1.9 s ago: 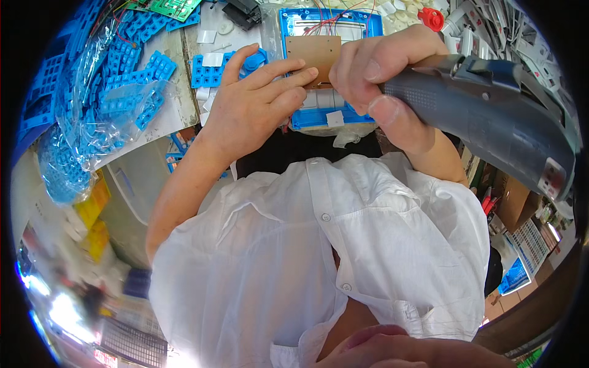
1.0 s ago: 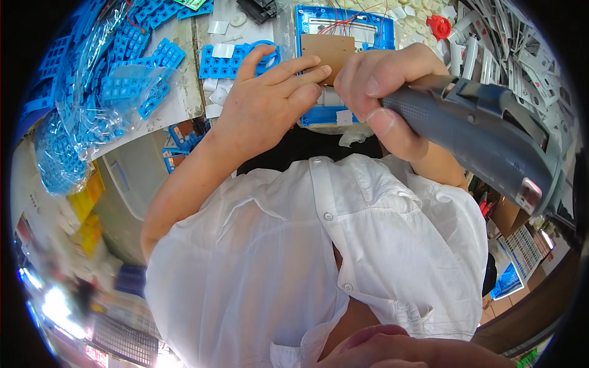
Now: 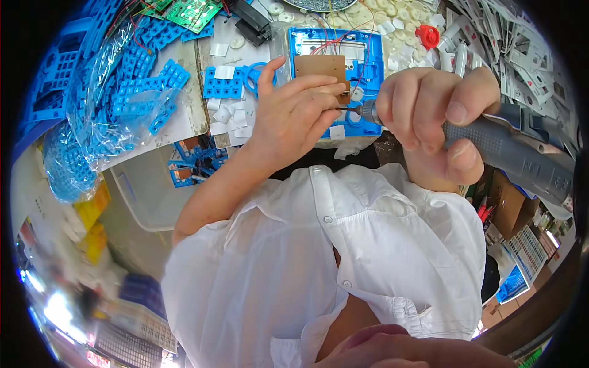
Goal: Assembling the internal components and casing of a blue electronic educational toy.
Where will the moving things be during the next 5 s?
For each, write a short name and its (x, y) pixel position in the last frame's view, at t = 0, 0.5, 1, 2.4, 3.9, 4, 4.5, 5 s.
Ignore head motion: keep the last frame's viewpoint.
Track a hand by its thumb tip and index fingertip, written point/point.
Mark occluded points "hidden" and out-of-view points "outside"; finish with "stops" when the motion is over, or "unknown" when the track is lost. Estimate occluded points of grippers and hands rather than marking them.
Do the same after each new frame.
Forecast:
gray electric screwdriver: (488, 143) (492, 135) (467, 74) (424, 51) hidden hidden hidden (509, 67)
left hand: (333, 111)/(333, 107) (337, 108)/(334, 106) (321, 93)/(314, 91) (311, 107)/(304, 96) (344, 130)/(351, 107) (341, 126)/(346, 103) (323, 60)/(325, 44) (337, 63)/(338, 55)
right hand: (463, 174)/(461, 117) (479, 161)/(470, 110) (393, 63)/(400, 49) (314, 67)/(332, 50) (368, 100)/(364, 88) (367, 100)/(361, 86) (355, 98)/(355, 89) (357, 91)/(359, 83)

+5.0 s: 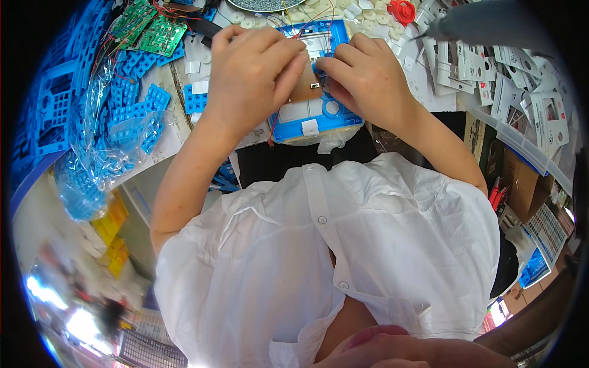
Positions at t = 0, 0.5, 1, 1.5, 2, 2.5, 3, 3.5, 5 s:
thin red and green wires: (274, 127) (316, 79) (339, 94) (341, 83) (350, 164) (342, 160) (343, 163) (343, 163) (352, 170)
left hand: (299, 58)/(299, 50) (319, 84)/(315, 70) (328, 88)/(328, 82) (327, 89)/(331, 81) (320, 107)/(328, 101) (317, 109)/(325, 101) (316, 108)/(322, 100) (313, 109)/(322, 99) (311, 114)/(322, 102)
right hand: (332, 82)/(331, 73) (334, 80)/(331, 66) (358, 111)/(349, 100) (362, 89)/(358, 80) (346, 88)/(345, 78) (332, 83)/(334, 77) (348, 101)/(339, 82) (346, 117)/(335, 88) (348, 112)/(341, 86)

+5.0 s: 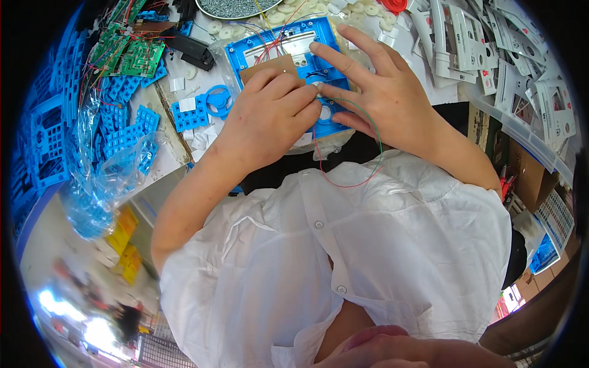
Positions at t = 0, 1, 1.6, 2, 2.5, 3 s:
thin red and green wires: (350, 175) (351, 175) (349, 178) (353, 161) (326, 166) (314, 127)
left hand: (303, 120)/(313, 107) (307, 119)/(318, 105) (308, 120)/(317, 107) (307, 122)/(317, 109) (295, 132)/(315, 115) (291, 113)/(311, 93)
right hand: (342, 115)/(332, 88) (339, 88)/(332, 73) (340, 110)/(330, 89) (341, 99)/(328, 85) (336, 100)/(334, 93) (341, 99)/(332, 88)

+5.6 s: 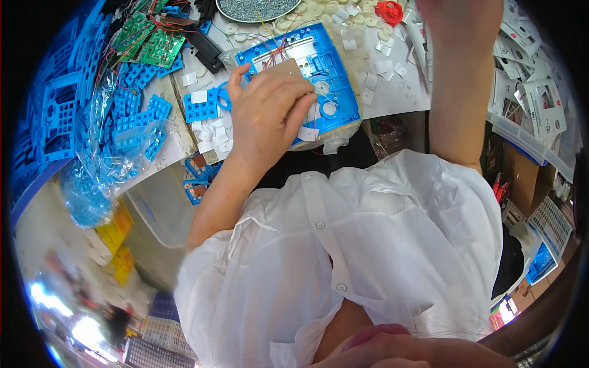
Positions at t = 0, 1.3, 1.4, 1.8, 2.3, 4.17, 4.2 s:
gray electric screwdriver: hidden (426, 73) (426, 70) (420, 72) (410, 74) (461, 55) (477, 62)
thin red and green wires: (315, 120) hidden hidden (317, 163) stops
left hand: (311, 97)/(309, 93) (329, 124)/(326, 102) (331, 124)/(326, 102) (325, 129)/(323, 102) (317, 128)/(318, 101) (297, 112)/(306, 95) (291, 105)/(301, 88)

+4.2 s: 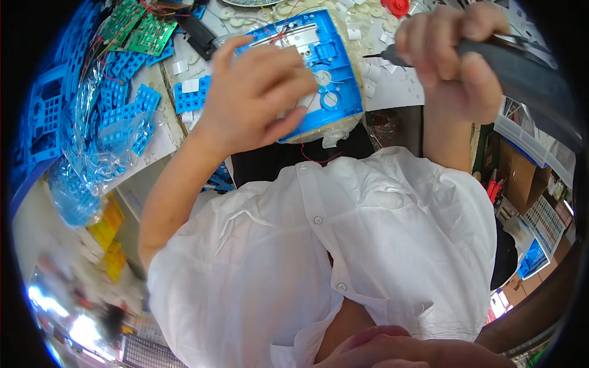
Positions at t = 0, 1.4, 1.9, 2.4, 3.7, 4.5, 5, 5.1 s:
gray electric screwdriver: (502, 69) (437, 55) (427, 57) (400, 31) (426, 38) (420, 40) (408, 33) (411, 39)
blue toy casing with brown circuit board: (299, 74) (295, 71) (296, 70) (310, 83) stops
left hand: (291, 95)/(302, 77) (315, 98)/(319, 83) (312, 100)/(314, 92) (338, 53)/(323, 25) unknown
right hand: (459, 63)/(463, 32) (361, 70)/(373, 40) (348, 78)/(359, 50) (317, 56)/(328, 42) (309, 50)/(322, 35) (317, 47)/(332, 34) (319, 45)/(336, 34) (316, 53)/(334, 39)

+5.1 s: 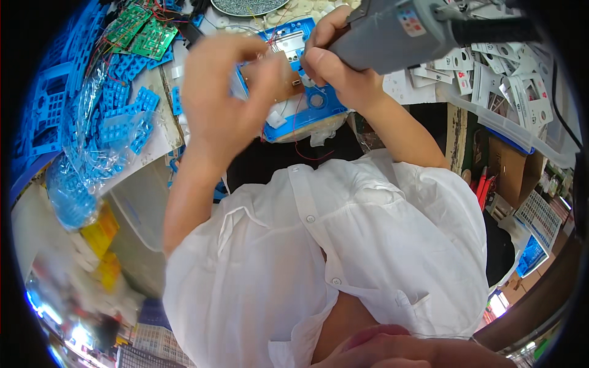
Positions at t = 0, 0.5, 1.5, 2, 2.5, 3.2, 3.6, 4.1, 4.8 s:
gray electric screwdriver: (387, 39) (400, 56) (389, 66) (391, 69) (389, 65) (378, 79) (443, 14) hidden hidden
left hand: (279, 77)/(275, 52) (316, 131)/(309, 94) (312, 137)/(311, 97) (314, 127)/(306, 107) (316, 126)/(308, 106) (316, 122)/(310, 105) (260, 107)/(258, 91) (269, 129)/(272, 112) (263, 133)/(258, 124)
right hand: (301, 56)/(317, 43) (332, 64)/(341, 44) (337, 79)/(352, 51) (336, 80)/(352, 53) (334, 77)/(349, 52) (323, 89)/(332, 66) (446, 9)/outside outside (331, 103)/(331, 97)

